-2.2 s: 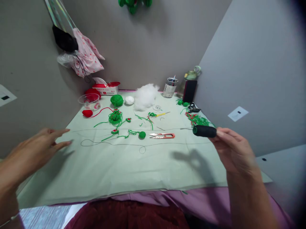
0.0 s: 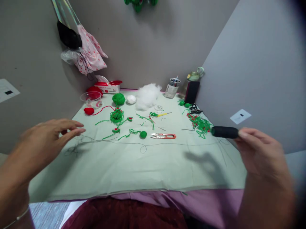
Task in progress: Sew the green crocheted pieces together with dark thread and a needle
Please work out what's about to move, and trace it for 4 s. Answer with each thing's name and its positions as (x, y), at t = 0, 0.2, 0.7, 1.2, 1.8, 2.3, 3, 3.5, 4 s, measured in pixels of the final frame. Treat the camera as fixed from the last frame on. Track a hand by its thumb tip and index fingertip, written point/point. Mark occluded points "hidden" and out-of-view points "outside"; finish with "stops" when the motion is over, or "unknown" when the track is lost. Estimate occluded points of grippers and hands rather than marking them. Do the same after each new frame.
black thread spool: (225, 132) (193, 137) (163, 146) (196, 132) (150, 132) (137, 113) (142, 115) (141, 116) hidden
orange thread snips: (164, 136) (164, 136) (164, 136) (164, 136) (161, 136) (160, 136) (158, 126) (154, 130) (194, 131)
small green crocheted ball: (143, 135) (143, 135) (143, 135) (139, 136) (125, 138) stops
length of dark thread: (108, 141) (113, 142) (107, 142) (107, 141) (120, 142) (133, 143) stops
left hand: (84, 133)/(87, 133) (111, 128)/(110, 120) (167, 170)/(169, 143) (99, 146)/(102, 139) (144, 139)/(146, 114) (140, 114)/(140, 110) (145, 115)/(144, 113) (145, 117)/(143, 115) unknown
right hand: (237, 131)/(240, 134) (206, 133)/(207, 137) (173, 138)/(176, 145) (206, 128)/(208, 131) (158, 128)/(161, 134) (162, 136)/(158, 135) (157, 124)/(154, 130) (149, 129)/(149, 136) (187, 134)/(186, 138)

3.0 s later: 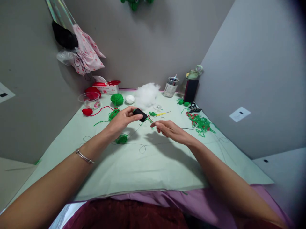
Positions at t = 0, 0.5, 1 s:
orange thread snips: (157, 125) (153, 130) (193, 130)
right hand: (156, 124)/(153, 130) (147, 129)/(148, 136) (187, 133)/(185, 137)

